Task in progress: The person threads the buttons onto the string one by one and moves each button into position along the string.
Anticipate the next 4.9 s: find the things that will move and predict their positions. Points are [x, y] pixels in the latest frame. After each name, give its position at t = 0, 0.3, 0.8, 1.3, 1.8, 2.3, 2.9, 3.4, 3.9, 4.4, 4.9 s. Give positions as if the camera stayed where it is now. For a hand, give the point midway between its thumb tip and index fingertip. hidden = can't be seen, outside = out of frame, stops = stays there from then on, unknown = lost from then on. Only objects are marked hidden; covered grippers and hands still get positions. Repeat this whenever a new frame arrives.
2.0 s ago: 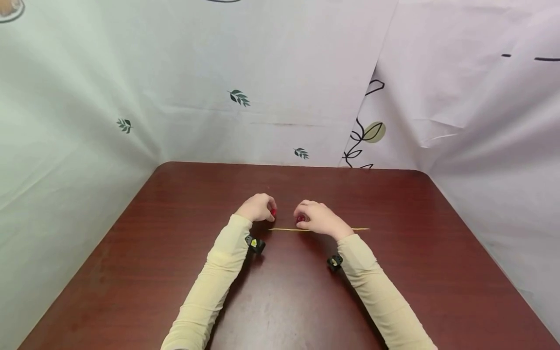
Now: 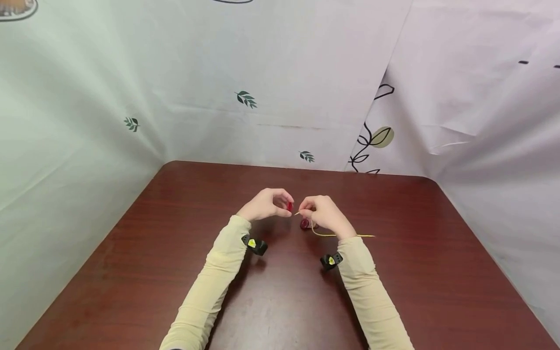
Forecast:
yellow string: [326, 235] [332, 229] [336, 228] [334, 227] [332, 227] [329, 226] stops
bright red button: [290, 206] [293, 203] [294, 203] [294, 202] [295, 202] [294, 201] [297, 201] [297, 201] [298, 199] [299, 199] [302, 202]
right hand: [297, 214] [297, 208] [296, 204] stops

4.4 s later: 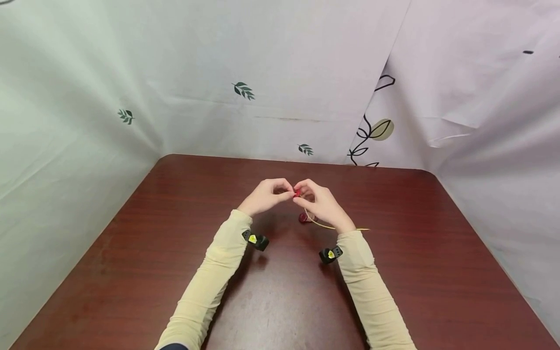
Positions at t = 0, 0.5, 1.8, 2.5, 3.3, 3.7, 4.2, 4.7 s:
yellow string: [322, 226] [322, 226] [323, 214] [322, 209] [320, 206] [319, 206] [318, 208] [312, 216]
bright red button: [297, 193] [301, 196] [320, 211] [330, 213] [342, 218] [346, 223] [345, 225] [341, 226]
left hand: [290, 196] [289, 195] [283, 187] [278, 184] [274, 184] [272, 183] [272, 183] [277, 187]
right hand: [290, 196] [294, 199] [316, 215] [325, 217] [338, 221] [343, 225] [345, 226] [347, 217]

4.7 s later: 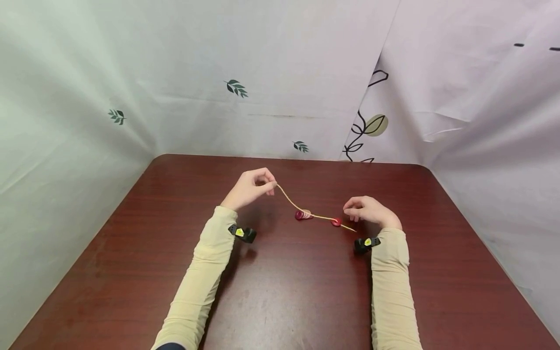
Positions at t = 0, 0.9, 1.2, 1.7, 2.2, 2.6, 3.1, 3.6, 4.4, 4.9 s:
yellow string: [307, 214] [309, 220] [307, 221] [307, 221] [310, 224] [314, 224] [316, 226] stops
dark red button: [299, 216] [299, 216] [299, 216] [299, 216] [299, 216] [299, 216] [299, 216] [294, 214] [287, 203] [296, 200]
left hand: [271, 185] [285, 192] [289, 194] [293, 195] [292, 195] [294, 200] [299, 215] [296, 219] [290, 210] [293, 203]
right hand: [343, 213] [311, 188] [292, 192] [292, 198] [299, 196] [302, 196] [305, 202] [306, 203] [308, 204] [306, 207]

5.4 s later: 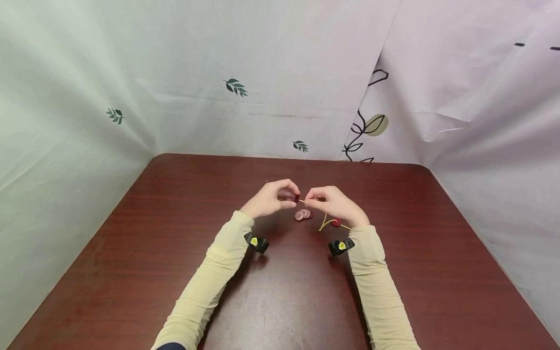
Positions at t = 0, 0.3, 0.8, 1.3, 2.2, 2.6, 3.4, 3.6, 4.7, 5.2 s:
yellow string: [320, 229] [320, 229] [319, 229] [318, 229] [314, 229] [311, 230] [308, 229] [308, 229] [307, 226] [312, 219]
dark red button: [297, 198] [297, 198] [299, 199] [298, 200] [301, 198] [300, 196] [301, 199] [301, 199] [300, 202] [309, 206]
left hand: [293, 202] [293, 201] [295, 202] [296, 202] [297, 200] [295, 198] [294, 197] [294, 197] [289, 188] [284, 181]

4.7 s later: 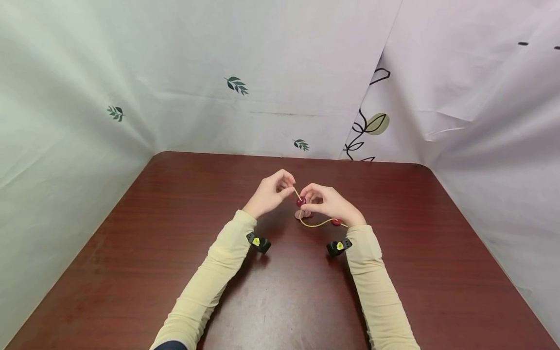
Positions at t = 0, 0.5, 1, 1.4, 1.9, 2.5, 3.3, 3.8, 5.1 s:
yellow string: [308, 226] [313, 218] [318, 204] [319, 202] [316, 200] [314, 201] [309, 208] [309, 210] [308, 215]
dark red button: [301, 201] [310, 205] [320, 206] [325, 208] [332, 211] [334, 220] stops
left hand: [290, 187] [285, 180] [282, 175] [279, 172] [273, 168] [270, 166] [273, 169] [274, 171] [290, 182]
right hand: [299, 204] [307, 208] [317, 210] [322, 211] [328, 215] [334, 220] [336, 219] [332, 205] [293, 189]

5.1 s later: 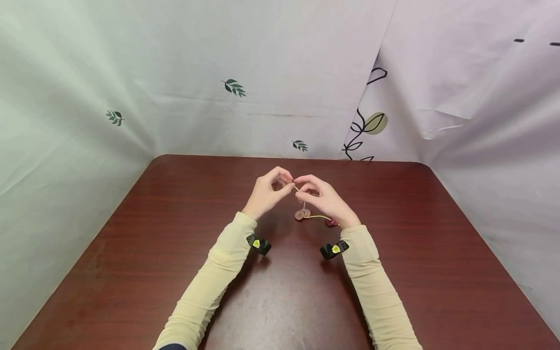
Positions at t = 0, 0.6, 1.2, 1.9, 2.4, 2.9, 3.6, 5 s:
yellow string: [307, 216] [311, 216] [314, 219] [316, 221] stops
pale pink button: [299, 215] [299, 215] [299, 215] [298, 215] [297, 213] [294, 203] [300, 198] [300, 195]
left hand: [289, 183] [293, 185] [296, 218] [297, 220] [294, 217] [291, 206] [297, 201] [299, 199]
right hand: [292, 190] [297, 192] [303, 194] [302, 198] [302, 199] [307, 198] [304, 198] [309, 200]

